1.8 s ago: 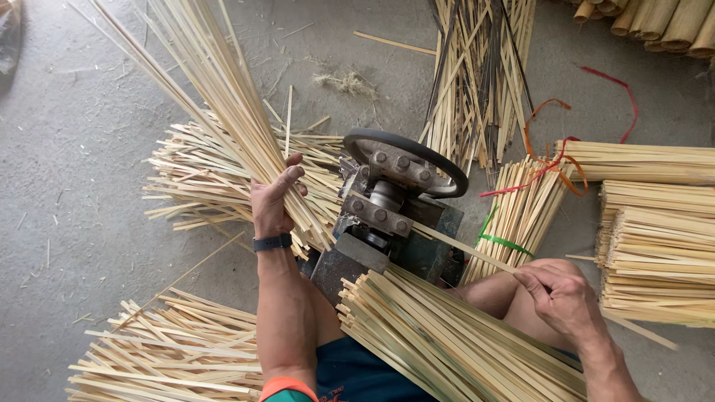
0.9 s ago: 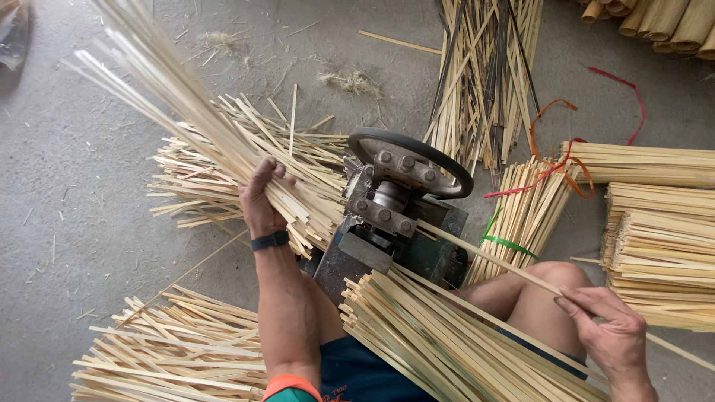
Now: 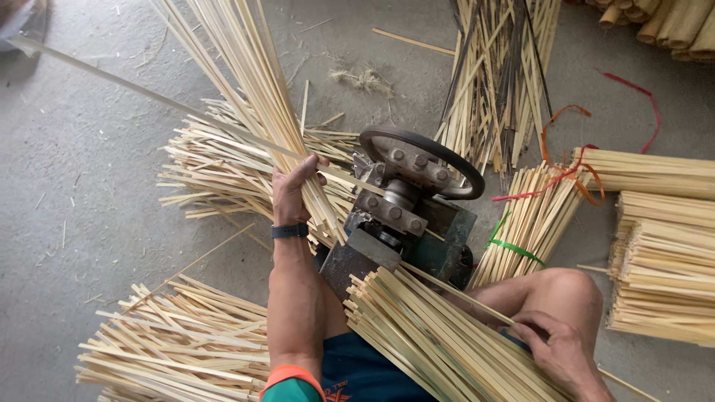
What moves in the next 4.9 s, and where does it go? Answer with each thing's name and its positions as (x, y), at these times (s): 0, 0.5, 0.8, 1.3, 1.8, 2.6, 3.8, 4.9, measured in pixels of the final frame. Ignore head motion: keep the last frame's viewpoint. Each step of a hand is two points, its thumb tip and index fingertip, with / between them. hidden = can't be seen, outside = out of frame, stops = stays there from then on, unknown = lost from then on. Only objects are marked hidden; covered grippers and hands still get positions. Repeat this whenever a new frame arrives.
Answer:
bunch of split bamboo strips: (263, 100) (79, 227) (99, 378) (174, 335) hidden hidden hidden hidden
thin bamboo strip: (525, 329) (505, 315) (496, 308) (542, 312) (556, 294) (253, 115) hidden hidden
left hand: (311, 158)/(308, 149) (183, 237)/(166, 239) (182, 359)/(159, 370) (214, 325)/(159, 352) (318, 168)/(307, 155) (319, 148)/(329, 139) (321, 148)/(332, 153) (313, 148)/(326, 157)
right hand: (514, 326)/(512, 323) (507, 317)/(505, 310) (496, 309)/(496, 303) (551, 319)/(549, 310) (529, 278)/(531, 272) (492, 332)/(490, 332) (519, 281)/(530, 267) (519, 276)/(520, 265)

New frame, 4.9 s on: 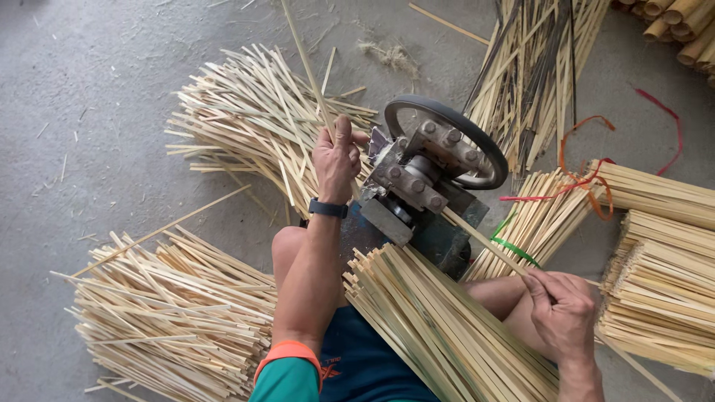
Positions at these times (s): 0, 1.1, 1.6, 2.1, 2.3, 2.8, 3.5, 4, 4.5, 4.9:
bunch of split bamboo strips: (313, 78) (312, 67) (264, 77) (307, 73) (316, 66) (279, 71) (299, 59) (299, 47) (269, 45) (284, 55)
thin bamboo strip: hidden hidden (552, 313) (464, 226) (408, 183) hidden hidden hidden hidden hidden
thin bamboo strip: hidden hidden (545, 332) (554, 334) (544, 329) (573, 315) hidden hidden hidden hidden
thin bamboo strip: hidden hidden hidden hidden hidden hidden (551, 309) (442, 215) (230, 64) hidden
thin bamboo strip: hidden hidden hidden hidden hidden hidden hidden hidden (543, 334) (536, 290)
left hand: (339, 119)/(350, 131) (335, 118)/(354, 121) (297, 118)/(321, 116) (341, 121)/(346, 123) (339, 121)/(350, 130) (310, 118)/(329, 120) (335, 119)/(341, 128) (332, 121)/(344, 126) (307, 118)/(324, 119) (319, 121)/(327, 125)
right hand: (527, 277)/(530, 267) (491, 327)/(488, 320) (556, 320)/(555, 314) (524, 284)/(531, 273) (518, 310)/(525, 295) (542, 297)/(546, 287) (511, 284)/(518, 275) (520, 282)/(533, 267) (529, 328)/(520, 321) (496, 278)/(493, 264)

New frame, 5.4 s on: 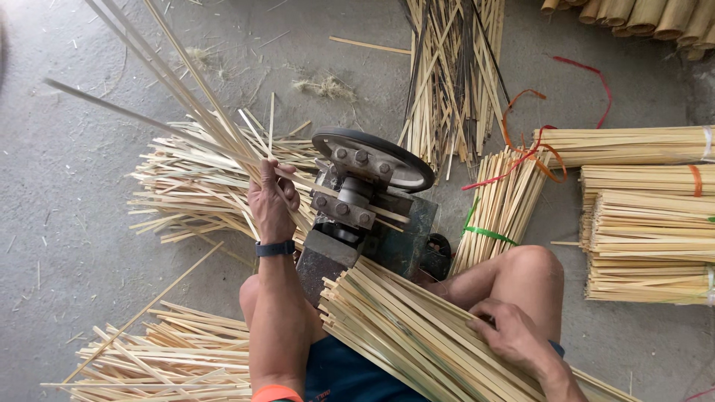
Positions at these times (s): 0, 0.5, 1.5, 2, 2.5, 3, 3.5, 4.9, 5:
bunch of split bamboo strips: (212, 117) (184, 134) (207, 112) (177, 129) (213, 119) (176, 131) (210, 121) stops
thin bamboo strip: hidden (542, 291) (173, 137) hidden hidden hidden hidden hidden hidden
thin bamboo strip: hidden (503, 325) (510, 320) (526, 281) (246, 165) hidden hidden hidden hidden
thin bamboo strip: hidden hidden hidden hidden hidden (533, 317) (493, 259) hidden hidden
thin bamboo strip: hidden hidden hidden hidden hidden hidden hidden (399, 219) (334, 193)
left hand: (261, 164)/(275, 166) (239, 168)/(259, 168) (258, 163)/(268, 167) (235, 167)/(250, 172) (265, 162)/(272, 168) (236, 166)/(250, 168) (266, 166)/(267, 163) (271, 161)/(271, 160) (272, 160)/(273, 160)
right hand: (472, 322)/(471, 316) (497, 280)/(494, 270) (477, 311)/(474, 304) (461, 261)/(461, 246) (452, 326)/(452, 317) (503, 310)/(497, 298) (476, 267)/(474, 248) (476, 269)/(483, 250) (484, 275)/(495, 251)

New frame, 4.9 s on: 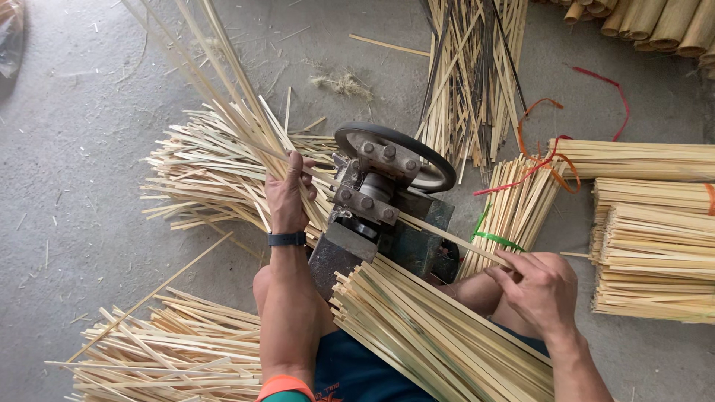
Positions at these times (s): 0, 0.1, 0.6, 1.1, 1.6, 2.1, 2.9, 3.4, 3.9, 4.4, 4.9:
bunch of split bamboo strips: (240, 112) (241, 113) (228, 112) (234, 112) (244, 112) (212, 133) (244, 113) (221, 123) (238, 120) (233, 100) (233, 96)
thin bamboo strip: (413, 220) (352, 190) (162, 104) hidden hidden hidden hidden hidden hidden hidden hidden
thin bamboo strip: hidden hidden (544, 313) (446, 235) (184, 116) hidden hidden hidden hidden hidden hidden
thin bamboo strip: hidden hidden hidden hidden (508, 329) (538, 302) (325, 181) hidden hidden hidden hidden
thin bamboo strip: hidden hidden hidden hidden hidden (527, 321) (540, 328) (553, 302) hidden hidden hidden
thin bamboo strip: hidden hidden hidden hidden hidden hidden hidden hidden (539, 289) (402, 211) (198, 125)
left hand: (293, 155)/(292, 155) (294, 154)/(294, 154) (276, 154)/(284, 160) (294, 159)/(288, 156) (291, 156)/(291, 157) (264, 157)/(272, 162) (298, 158)/(292, 150) (265, 160)/(273, 157) (298, 159)/(284, 153) (304, 159)/(299, 157) (291, 156)/(292, 154)
right hand: (489, 274)/(497, 255) (497, 280)/(508, 257) (517, 309)/(513, 305) (496, 261)/(495, 254) (484, 326)/(482, 321) (523, 307)/(523, 301) (498, 298)/(496, 285) (526, 290)/(525, 277) (500, 272)/(499, 263) (486, 257)/(486, 243) (493, 328)/(491, 321)

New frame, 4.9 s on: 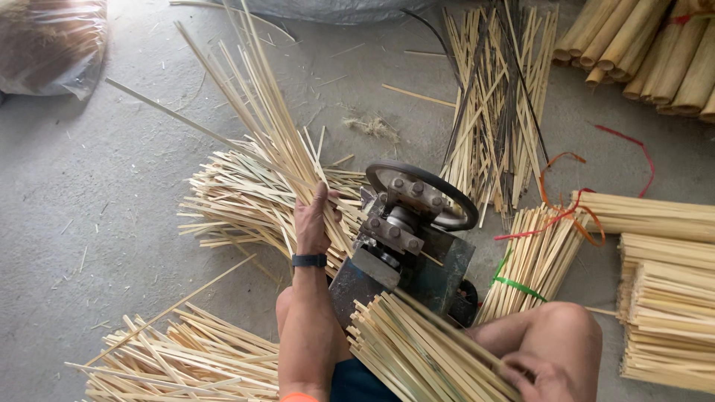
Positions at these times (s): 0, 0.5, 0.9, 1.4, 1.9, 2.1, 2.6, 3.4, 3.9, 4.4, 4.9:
bunch of split bamboo strips: (274, 128) (261, 145) (273, 136) (269, 137) (260, 144) (272, 141) (280, 134) (264, 139) (272, 139) (248, 142) (271, 132)
thin bamboo strip: (503, 364) (566, 339) (433, 256) (224, 142) hidden hidden hidden hidden hidden hidden hidden
thin bamboo strip: hidden hidden hidden (534, 355) (568, 335) (561, 343) (319, 190) hidden hidden hidden hidden
thin bamboo strip: hidden hidden hidden hidden (534, 353) (532, 347) (531, 361) (434, 258) (233, 144) hidden hidden
thin bamboo strip: hidden hidden hidden hidden hidden hidden hidden hidden (521, 373) (569, 329) (480, 283)
left hand: (318, 185)/(319, 183) (316, 185)/(310, 180) (327, 187)/(320, 180) (308, 184)/(312, 180) (314, 192)/(304, 186) (322, 193)/(313, 187) (327, 188)/(324, 183) (317, 188)/(302, 180) (318, 186)/(315, 181) (315, 187)/(311, 185) (330, 193)/(315, 179)
right hand: (504, 374)/(502, 366) (526, 320)/(526, 311) (521, 328)/(530, 320) (529, 358)/(527, 351) (542, 326)/(536, 314) (499, 308)/(499, 301) (511, 354)/(515, 349) (495, 303)/(496, 290) (506, 367)/(504, 370) (528, 315)/(530, 313) (489, 308)/(492, 288)

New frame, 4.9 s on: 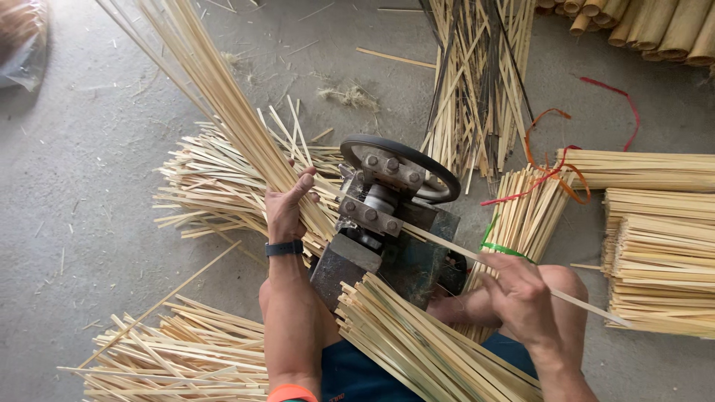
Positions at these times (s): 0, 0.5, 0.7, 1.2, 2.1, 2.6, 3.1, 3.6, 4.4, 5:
bunch of split bamboo strips: (235, 112) (237, 125) (237, 128) (197, 143) (212, 137) (224, 122) (227, 126) (215, 124) (232, 126) (206, 133)
thin bamboo strip: (469, 255) (188, 130) hidden hidden hidden hidden hidden hidden hidden hidden
thin bamboo strip: hidden hidden (514, 327) (551, 302) (157, 126) hidden hidden hidden hidden hidden
thin bamboo strip: hidden hidden hidden hidden (565, 307) (440, 241) (194, 134) hidden hidden hidden
thin bamboo strip: hidden hidden hidden hidden hidden hidden (554, 347) (556, 299) (205, 137) hidden
left hand: (307, 174)/(290, 159) (297, 169)/(292, 158) (285, 166)/(285, 156) (252, 169)/(256, 161) (267, 168)/(267, 158) (295, 174)/(279, 161) (289, 169)/(286, 165) (285, 170)/(277, 163) (294, 169)/(291, 165) (277, 169)/(270, 164)
right hand: (478, 278)/(480, 259) (474, 344)/(471, 340) (498, 323)/(496, 315) (498, 281)/(496, 270) (548, 302)/(548, 293) (484, 272)/(491, 258) (495, 331)/(496, 329) (524, 291)/(517, 277) (481, 336)/(481, 332) (525, 297)/(522, 279)

